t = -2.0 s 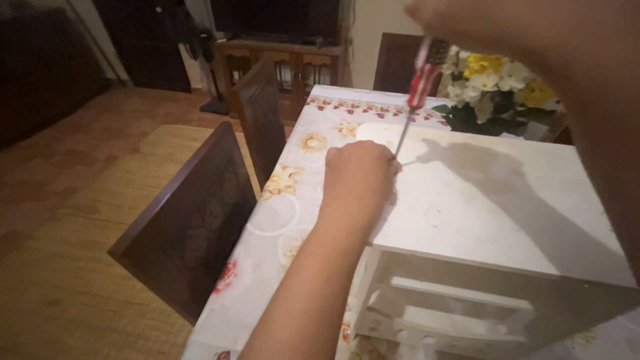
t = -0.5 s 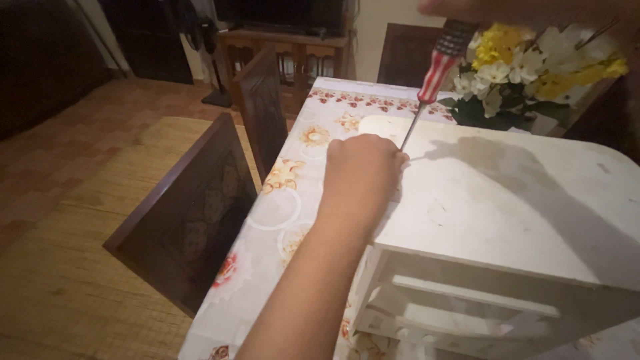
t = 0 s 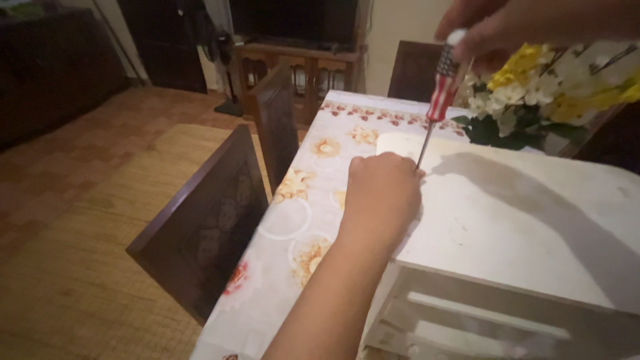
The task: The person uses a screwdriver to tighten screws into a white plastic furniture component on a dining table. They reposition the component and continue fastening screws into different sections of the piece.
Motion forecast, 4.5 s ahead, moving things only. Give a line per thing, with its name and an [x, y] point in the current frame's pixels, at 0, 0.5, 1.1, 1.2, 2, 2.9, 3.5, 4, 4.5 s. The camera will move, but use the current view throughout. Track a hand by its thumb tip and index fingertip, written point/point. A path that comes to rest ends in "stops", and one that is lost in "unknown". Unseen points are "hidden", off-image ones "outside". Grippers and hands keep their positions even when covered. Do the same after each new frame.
screwdriver with stars-and-stripes handle: [438, 104] [444, 112] [440, 113] [444, 110] [437, 109] [427, 116] stops
left hand: [424, 174]/[409, 189] [420, 177]/[409, 188] [420, 181]/[410, 190] [421, 181]/[411, 189] [419, 178]/[406, 186] [408, 174]/[400, 179] [407, 176]/[398, 180] [404, 175]/[396, 181] [404, 179]/[393, 182]
right hand: [447, 48]/[447, 48] [445, 49]/[476, 53] [402, 38]/[426, 37] [417, 40]/[461, 50] [426, 42]/[460, 34] [418, 63]/[457, 58] [417, 85]/[437, 75] [406, 64]/[465, 84] [432, 96]/[419, 62]

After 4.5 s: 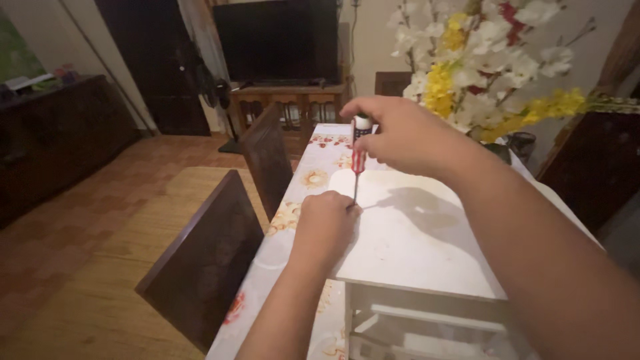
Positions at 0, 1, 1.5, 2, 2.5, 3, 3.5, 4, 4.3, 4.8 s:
screwdriver with stars-and-stripes handle: [358, 162] [352, 163] [348, 165] [346, 172] [347, 167] [347, 164] [350, 170] [348, 168] [353, 161] [348, 165]
right hand: [357, 146]/[349, 119] [334, 131]/[366, 115] [340, 145]/[336, 116] [321, 145]/[338, 111] [314, 137]/[343, 117] [348, 146]/[331, 124] [332, 139]/[355, 114] [332, 147]/[356, 129] [342, 144]/[356, 111] [331, 145]/[352, 120]

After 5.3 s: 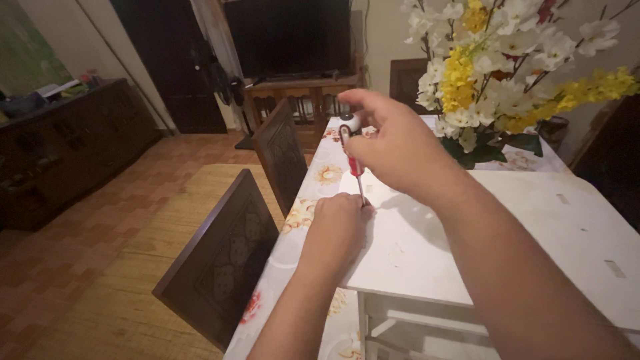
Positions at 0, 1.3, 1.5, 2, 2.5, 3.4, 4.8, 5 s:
screwdriver with stars-and-stripes handle: [356, 165] [369, 143] [367, 147] [371, 164] [367, 161] [369, 163] stops
right hand: [346, 145]/[341, 101] [349, 136]/[374, 114] [358, 144]/[365, 99] [350, 136]/[383, 127] [369, 143]/[354, 125] [357, 148]/[365, 129] [363, 144]/[359, 115] [352, 138]/[391, 123]

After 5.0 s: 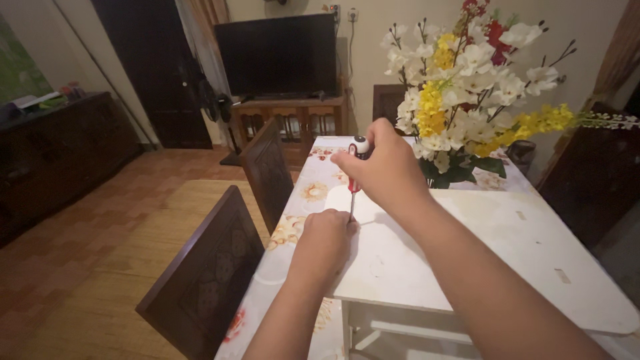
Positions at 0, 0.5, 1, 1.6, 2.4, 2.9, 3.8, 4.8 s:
right hand: [335, 160]/[371, 147] [342, 172]/[331, 147] [341, 169]/[355, 135] [328, 162]/[364, 147] [329, 160]/[363, 151] [337, 166]/[345, 145] [327, 169]/[356, 152] [331, 158]/[369, 148]

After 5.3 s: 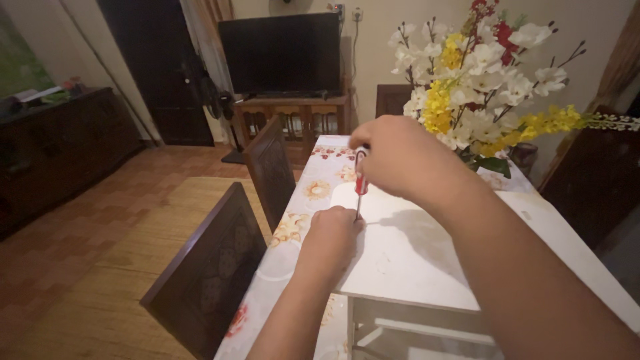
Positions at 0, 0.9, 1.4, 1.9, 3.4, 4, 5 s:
screwdriver with stars-and-stripes handle: [361, 184] [329, 354] outside hidden outside outside [638, 173]
left hand: [361, 222]/[357, 226] [273, 325]/[274, 312] outside outside [322, 328]/[322, 318] [611, 246]/[599, 238] [543, 235]/[539, 238]
right hand: [363, 166]/[360, 150] outside/[327, 352] outside outside outside outside outside

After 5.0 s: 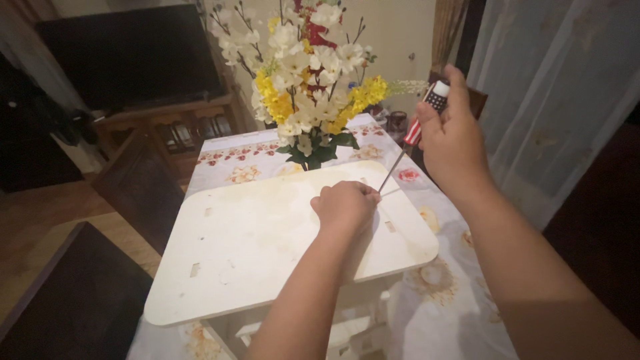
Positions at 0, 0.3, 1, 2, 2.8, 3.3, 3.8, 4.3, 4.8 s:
screwdriver with stars-and-stripes handle: [414, 133] [415, 133] [387, 137] [374, 141] [384, 144] [378, 147] [371, 148] [374, 149] [378, 147]
right hand: [421, 106]/[448, 66] [424, 107]/[445, 71] [390, 112]/[397, 72] [372, 127]/[361, 80] [383, 117]/[376, 83] [355, 112]/[384, 96] [365, 133]/[371, 101] [373, 130]/[363, 91] [359, 124]/[389, 92]

